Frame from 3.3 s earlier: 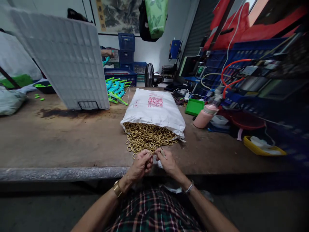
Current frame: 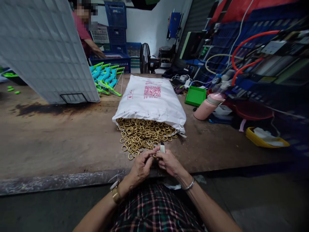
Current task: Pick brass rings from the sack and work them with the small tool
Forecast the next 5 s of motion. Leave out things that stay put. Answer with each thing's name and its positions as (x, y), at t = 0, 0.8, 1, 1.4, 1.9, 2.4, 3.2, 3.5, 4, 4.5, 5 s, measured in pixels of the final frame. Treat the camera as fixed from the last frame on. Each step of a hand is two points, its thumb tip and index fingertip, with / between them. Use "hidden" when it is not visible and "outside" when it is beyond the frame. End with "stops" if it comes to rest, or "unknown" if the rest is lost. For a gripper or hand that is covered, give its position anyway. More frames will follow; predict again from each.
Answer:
small white-handled trimming knife: (162, 149) (159, 150) (159, 150) (157, 151) (152, 157) (155, 156) (161, 142) (158, 149) (156, 148) (154, 153) (152, 155)
brass ring: (154, 155) (151, 156) (150, 155) (149, 155) (147, 155) (150, 157) hidden hidden hidden hidden hidden
left hand: (154, 159)/(158, 153) (152, 158)/(153, 162) (152, 156)/(151, 162) (150, 157)/(149, 162) (148, 155)/(147, 160) (150, 158)/(149, 166) (145, 152)/(145, 156) (149, 149)/(148, 150) (151, 151)/(151, 156) (149, 151)/(149, 157) (149, 152)/(147, 159)

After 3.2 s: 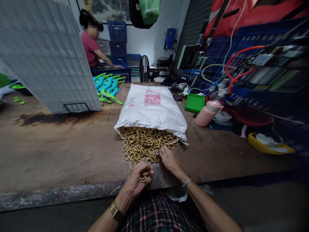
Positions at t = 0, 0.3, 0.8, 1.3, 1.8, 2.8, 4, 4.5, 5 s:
small white-handled trimming knife: (163, 151) (161, 158) (159, 157) (157, 162) (155, 164) (158, 155) (158, 153) hidden hidden
left hand: (148, 162)/(148, 166) (151, 158)/(151, 159) (154, 160)/(154, 165) (152, 160)/(151, 166) (151, 162)/(150, 169) (141, 161)/(142, 163) (154, 162)/(155, 161) unknown
right hand: (160, 151)/(160, 154) (155, 157)/(156, 160) (153, 156)/(156, 162) (155, 163)/(154, 166) (159, 170)/(152, 167) (156, 156)/(156, 157) (152, 156)/(154, 158) unknown

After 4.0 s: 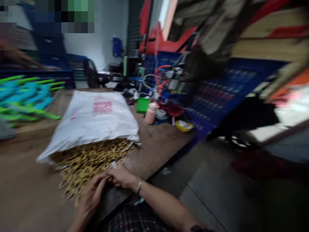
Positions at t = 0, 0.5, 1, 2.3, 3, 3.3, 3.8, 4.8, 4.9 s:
small white-handled trimming knife: (114, 166) hidden hidden (120, 162) (113, 166) (111, 168) (112, 170) (109, 178) (110, 178)

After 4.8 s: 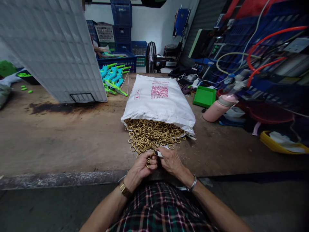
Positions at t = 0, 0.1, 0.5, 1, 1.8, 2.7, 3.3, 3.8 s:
small white-handled trimming knife: (159, 154) (159, 154) (159, 155) (162, 154) (158, 158) (165, 152) (164, 161) (163, 162)
bunch of brass rings: (149, 162) (149, 162) (149, 163) (148, 164) (147, 165) (149, 169) (151, 170) (152, 172)
brass ring: (155, 153) (155, 153) (155, 154) (155, 154) (154, 156) (157, 160) (157, 161) (159, 162)
left hand: (155, 152)/(152, 154) (155, 152)/(152, 155) (155, 153)/(152, 155) (156, 154)/(153, 155) (155, 158)/(151, 157) (158, 160)/(156, 159) (159, 162)/(156, 161) (161, 163)/(156, 163)
right hand: (163, 157)/(157, 156) (163, 157)/(157, 156) (163, 158)/(157, 155) (166, 157)/(160, 154) (163, 159)/(157, 156) (158, 153)/(158, 157) (164, 162)/(159, 163) (169, 166)/(161, 162)

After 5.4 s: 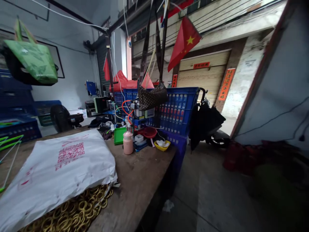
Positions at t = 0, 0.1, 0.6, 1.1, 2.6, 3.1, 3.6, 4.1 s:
small white-handled trimming knife: hidden hidden hidden (97, 231) outside outside outside outside

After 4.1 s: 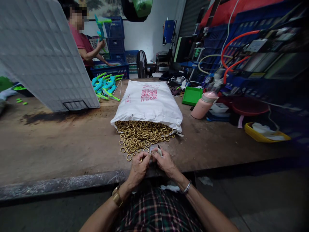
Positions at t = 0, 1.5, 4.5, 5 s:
brass ring: (151, 155) (158, 175) hidden hidden
left hand: (151, 155)/(151, 161) (158, 175)/(155, 180) unknown
right hand: (152, 152)/(153, 156) (162, 156)/(159, 155) unknown

